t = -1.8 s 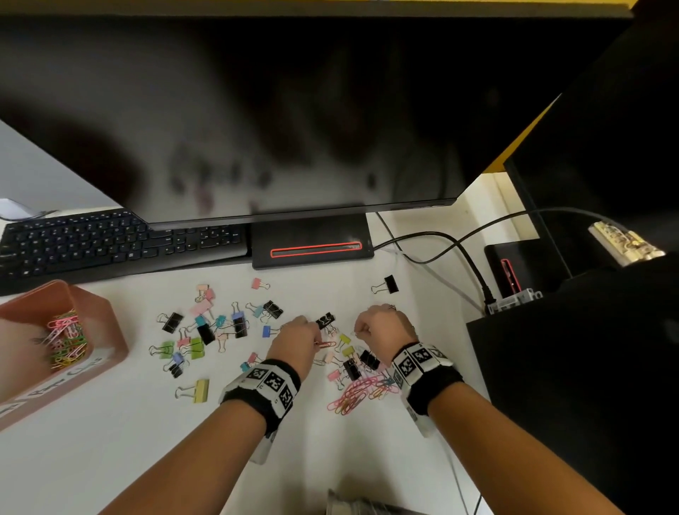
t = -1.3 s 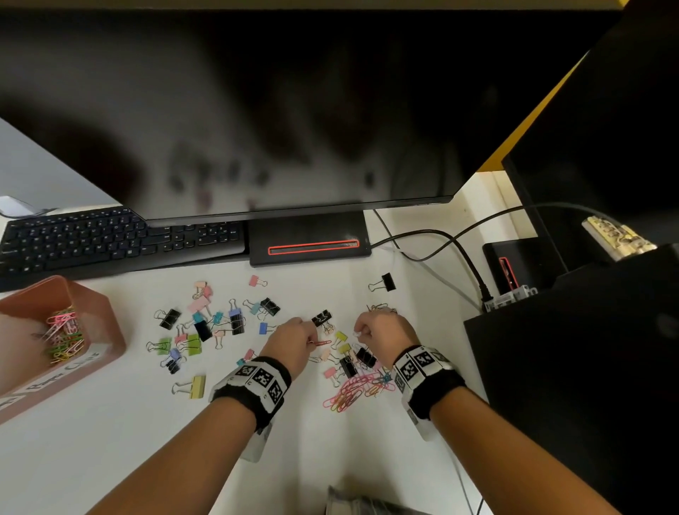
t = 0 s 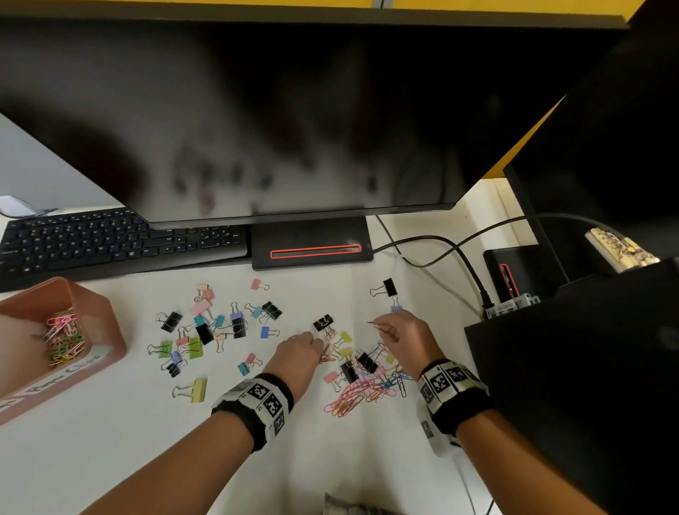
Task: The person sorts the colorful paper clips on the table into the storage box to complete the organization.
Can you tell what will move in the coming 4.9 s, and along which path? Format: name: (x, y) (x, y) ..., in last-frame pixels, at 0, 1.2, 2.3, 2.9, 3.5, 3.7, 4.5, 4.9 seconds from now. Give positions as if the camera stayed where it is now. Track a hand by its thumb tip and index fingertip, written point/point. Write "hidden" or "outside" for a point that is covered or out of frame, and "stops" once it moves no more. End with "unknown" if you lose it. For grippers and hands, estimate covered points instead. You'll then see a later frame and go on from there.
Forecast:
black binder clip: (367, 363) (367, 363) (382, 313) (378, 321) stops
bunch of pink paper clips: (355, 396) (355, 396) (355, 396) (356, 383) (348, 364) (297, 358) (135, 345) (42, 337)
bunch of mixed-color paper clips: hidden hidden hidden hidden hidden hidden (312, 399) (357, 390)
left hand: (300, 356)/(315, 347) (100, 342)/(109, 323) (300, 355)/(306, 342) (343, 390)/(342, 384) (301, 375)/(302, 372) (255, 375)/(257, 372) (25, 346)/(43, 329) (263, 394)/(269, 385)
right hand: (384, 333)/(375, 324) (168, 349)/(163, 332) (375, 319)/(379, 308) (361, 395)/(358, 357) (345, 367)/(351, 368) (299, 361)/(300, 356) (65, 367)/(68, 357) (354, 404)/(362, 385)

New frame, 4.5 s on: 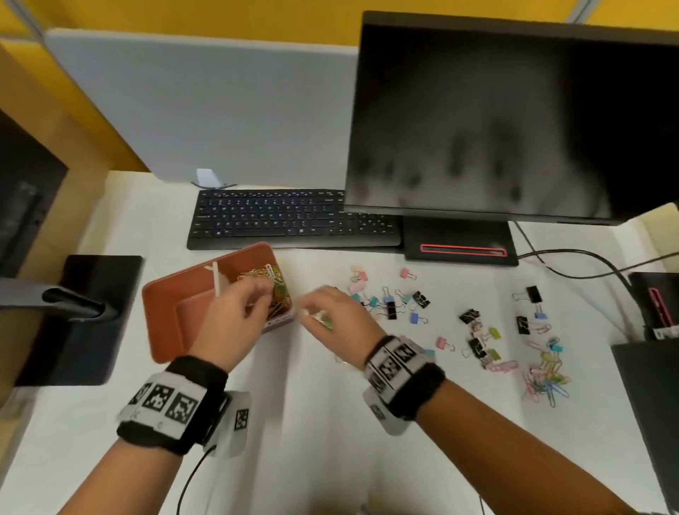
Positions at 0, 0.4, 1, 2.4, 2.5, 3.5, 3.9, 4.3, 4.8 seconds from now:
bunch of pink paper clips: (339, 309) (269, 290) hidden hidden hidden hidden hidden hidden hidden
bunch of mixed-color paper clips: (545, 380) (572, 381) (606, 382) (608, 372) (621, 364) hidden hidden hidden hidden
left hand: (269, 295)/(278, 283) (436, 373)/(436, 366) (513, 373)/(513, 361) (495, 372)/(499, 365) (490, 368)/(492, 364) (301, 303)/(309, 295) (493, 373)/(494, 359) (538, 395)/(529, 364) (507, 375)/(509, 377)
right hand: (299, 318)/(294, 310) (514, 399)/(522, 383) (553, 386)/(553, 374) (558, 373)/(554, 367) (564, 366)/(563, 360) (328, 311)/(324, 300) (558, 361)/(561, 345) (541, 348)/(549, 324) (539, 344)/(534, 338)

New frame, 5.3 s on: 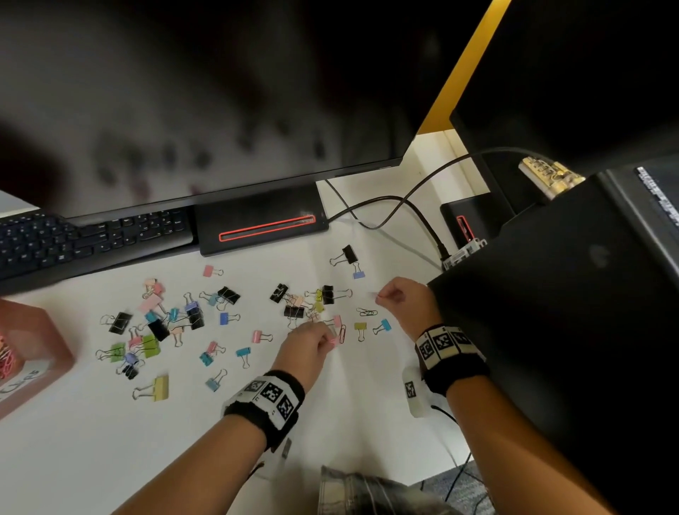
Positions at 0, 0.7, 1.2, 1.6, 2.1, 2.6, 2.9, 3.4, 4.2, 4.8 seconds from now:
few pink paper clips: (333, 340) (337, 340) (295, 349) (283, 372) (63, 384) hidden hidden hidden hidden hidden
left hand: (332, 341)/(331, 342) (324, 343)/(331, 337) (293, 350)/(294, 351) (281, 371)/(280, 372) (68, 387)/(59, 393) outside (93, 392)/(95, 350) (135, 383)/(136, 372) outside outside
right hand: (374, 297)/(380, 296) (361, 312)/(360, 309) (347, 323)/(346, 324) (307, 362)/(310, 359) (121, 370)/(129, 368) outside (149, 353)/(152, 315) (176, 342)/(177, 339) outside outside

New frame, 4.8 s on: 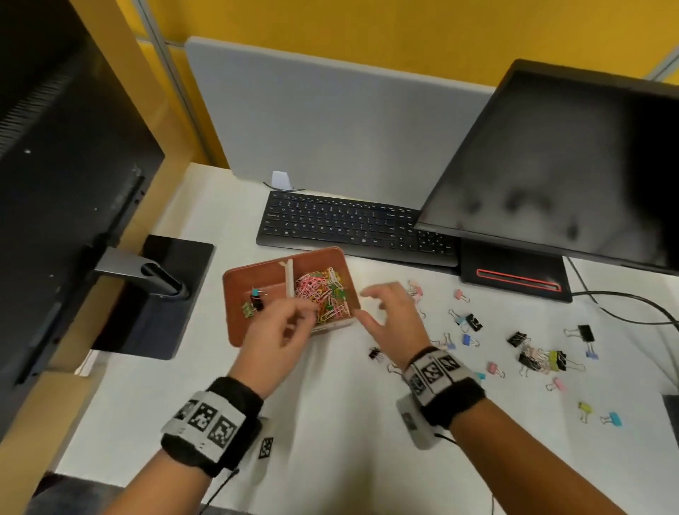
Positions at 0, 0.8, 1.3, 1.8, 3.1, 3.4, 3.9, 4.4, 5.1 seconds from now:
large yellow binder clip: (409, 373) (409, 373) (409, 373) (409, 373) (409, 373) (409, 374) (408, 376) (407, 377) (395, 351)
black binder clip: (397, 308) (397, 308) (397, 308) (397, 308) (404, 322) (277, 295) hidden hidden hidden
left hand: (311, 319)/(321, 311) (378, 359)/(387, 353) (240, 297)/(241, 282) (404, 337)/(408, 303) (401, 338)/(408, 327) (276, 309)/(272, 297) (322, 317)/(330, 309) (414, 383)/(422, 360) (407, 356)/(411, 339)
right hand: (354, 310)/(357, 295) (407, 349)/(401, 341) (268, 309)/(261, 292) (422, 327)/(429, 289) (415, 327)/(416, 319) (310, 309)/(311, 300) (366, 337)/(368, 313) (450, 399)/(451, 354) (435, 368)/(439, 351)

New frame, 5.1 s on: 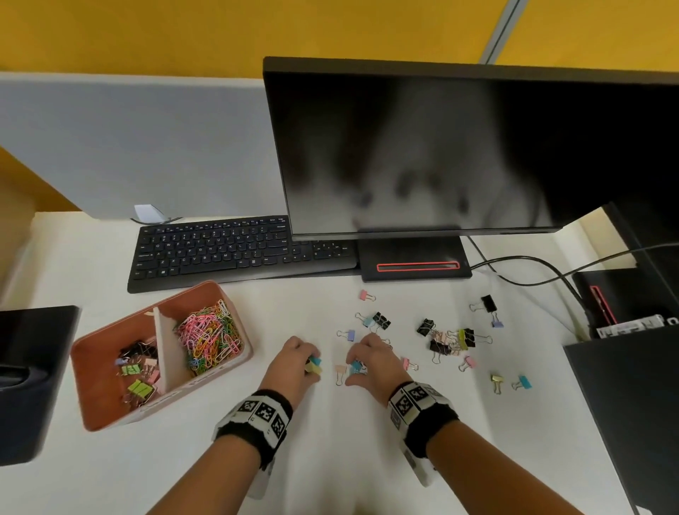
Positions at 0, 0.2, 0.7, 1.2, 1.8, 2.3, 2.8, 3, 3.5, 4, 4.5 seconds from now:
large yellow binder clip: (312, 368) (312, 374) (202, 379) (172, 363) (138, 344) stops
black binder clip: (381, 321) (381, 321) (381, 321) (381, 321) (379, 323) (385, 341) (372, 321) (367, 322) (369, 299) (342, 343) (124, 347)
small lavender binder clip: (350, 336) (350, 336) (350, 336) (350, 336) (350, 336) (350, 335) (342, 335) (335, 336) (326, 338) (293, 359) hidden
left hand: (317, 376)/(319, 356) (316, 373)/(313, 360) (212, 388)/(194, 372) (126, 335)/(146, 334) (341, 370)/(349, 357) (347, 348)/(354, 337) (341, 334)/(340, 333) (337, 335)/(333, 332) (331, 341)/(323, 338) (298, 363)/(293, 360) (64, 350)/(85, 356)
right hand: (346, 380)/(350, 361) (345, 377)/(348, 365) (232, 385)/(233, 373) (185, 359)/(190, 345) (377, 350)/(368, 335) (374, 351)/(375, 341) (363, 329)/(358, 315) (362, 328)/(356, 311) (362, 305)/(359, 297) (329, 347)/(334, 348) (93, 369)/(104, 343)

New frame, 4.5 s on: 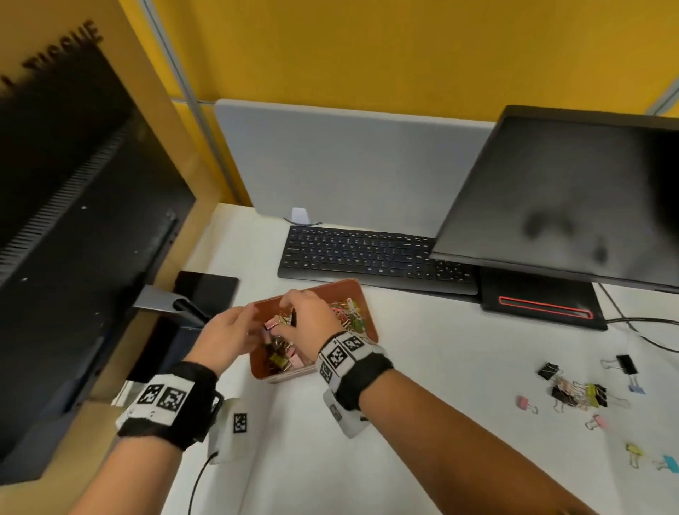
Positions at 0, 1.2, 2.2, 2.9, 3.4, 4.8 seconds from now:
black binder clip: (547, 371) (547, 371) (542, 423) (418, 346) hidden hidden
left hand: (256, 307)/(263, 316) (535, 407)/(539, 399) (555, 433)/(550, 394) (418, 356)/(420, 350) (265, 295)/(273, 306) (530, 372)/(543, 371)
right hand: (274, 327)/(281, 309) (552, 404)/(562, 373) (557, 404)/(560, 403) (471, 361)/(472, 361) (278, 330)/(283, 302) (569, 410)/(554, 391)

